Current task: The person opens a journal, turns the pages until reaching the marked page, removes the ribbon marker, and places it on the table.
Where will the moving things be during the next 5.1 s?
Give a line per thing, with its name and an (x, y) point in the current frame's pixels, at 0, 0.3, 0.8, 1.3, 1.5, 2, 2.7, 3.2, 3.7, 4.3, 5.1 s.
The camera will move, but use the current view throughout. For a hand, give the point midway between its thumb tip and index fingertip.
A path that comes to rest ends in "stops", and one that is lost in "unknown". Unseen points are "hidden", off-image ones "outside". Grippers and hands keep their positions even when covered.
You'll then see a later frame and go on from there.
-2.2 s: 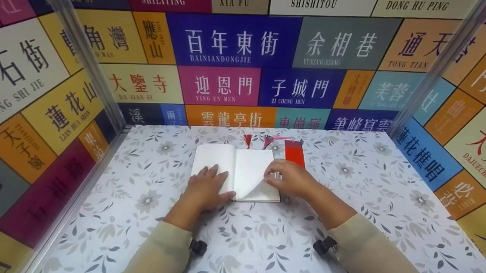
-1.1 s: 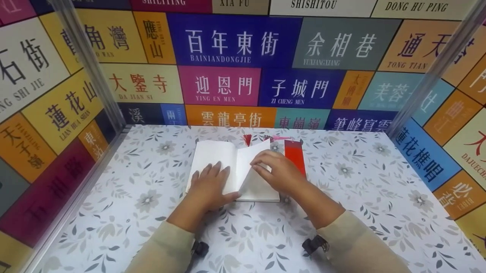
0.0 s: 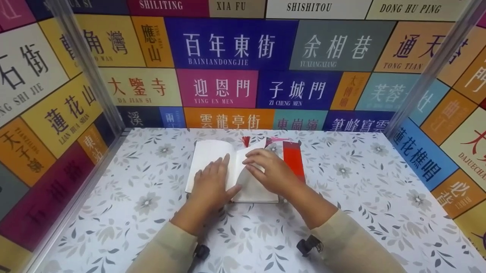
left hand: (239, 167) (236, 163) (235, 164) (234, 173) (234, 174) (233, 177) (233, 180) unknown
right hand: (249, 162) (251, 160) (256, 164) (259, 169) (260, 170) (263, 176) (264, 183) (266, 189) (267, 189) (270, 192) (272, 186)

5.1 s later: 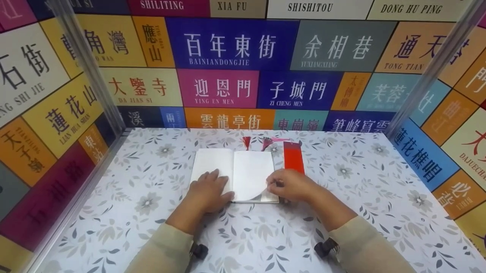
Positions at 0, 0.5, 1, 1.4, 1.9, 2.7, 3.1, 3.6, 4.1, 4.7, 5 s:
right hand: (273, 186) (269, 177) (266, 170) (261, 168) (254, 164) (240, 161) (242, 159) (254, 163) (256, 173) (254, 181) (258, 182)

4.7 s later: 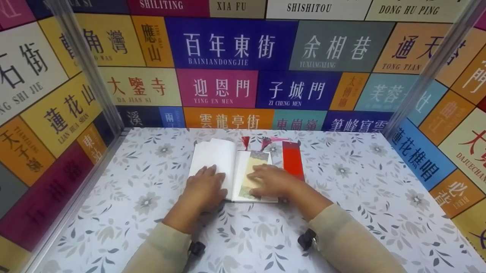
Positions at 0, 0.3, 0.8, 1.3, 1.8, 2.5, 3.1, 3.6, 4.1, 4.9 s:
cream bookmark with patterned ends: (254, 176) (258, 176) (260, 176) (265, 176) (266, 175) (266, 174) (266, 173) (271, 167) (290, 155) (316, 154)
right hand: (253, 180) (257, 181) (262, 181) (268, 181) (272, 166) (272, 166) (278, 159) (284, 154) (303, 144) (328, 145)

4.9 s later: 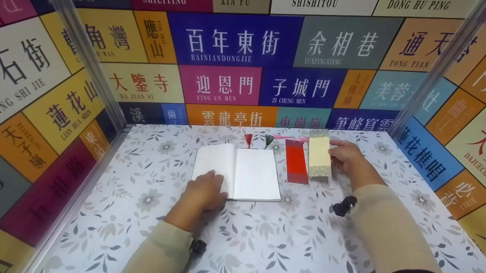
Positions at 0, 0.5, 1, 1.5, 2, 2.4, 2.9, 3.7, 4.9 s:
cream bookmark with patterned ends: (320, 153) (320, 161) stops
right hand: (332, 144) (334, 153) (334, 154) (327, 149) (312, 149) (297, 153) (278, 162) (266, 185) (271, 185)

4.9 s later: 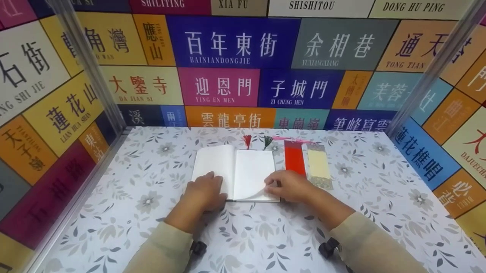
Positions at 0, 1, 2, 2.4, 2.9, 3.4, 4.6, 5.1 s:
left hand: (228, 182) (236, 177) (234, 171) (230, 164) (230, 164) (232, 174) unknown
right hand: (270, 186) (261, 166) (239, 160) (246, 163) (258, 169) (263, 178) (266, 192) (268, 192)

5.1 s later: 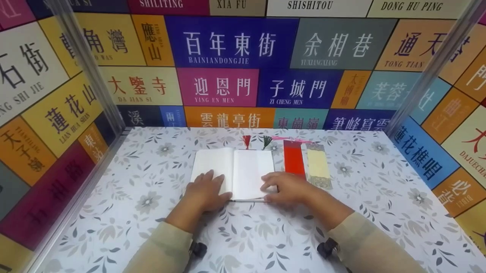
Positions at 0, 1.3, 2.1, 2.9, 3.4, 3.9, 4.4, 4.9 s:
left hand: (232, 180) (234, 181) (236, 183) (233, 170) (230, 163) (234, 169) (234, 178) (235, 180)
right hand: (267, 191) (265, 173) (247, 162) (244, 157) (253, 162) (254, 165) (250, 169) (249, 175)

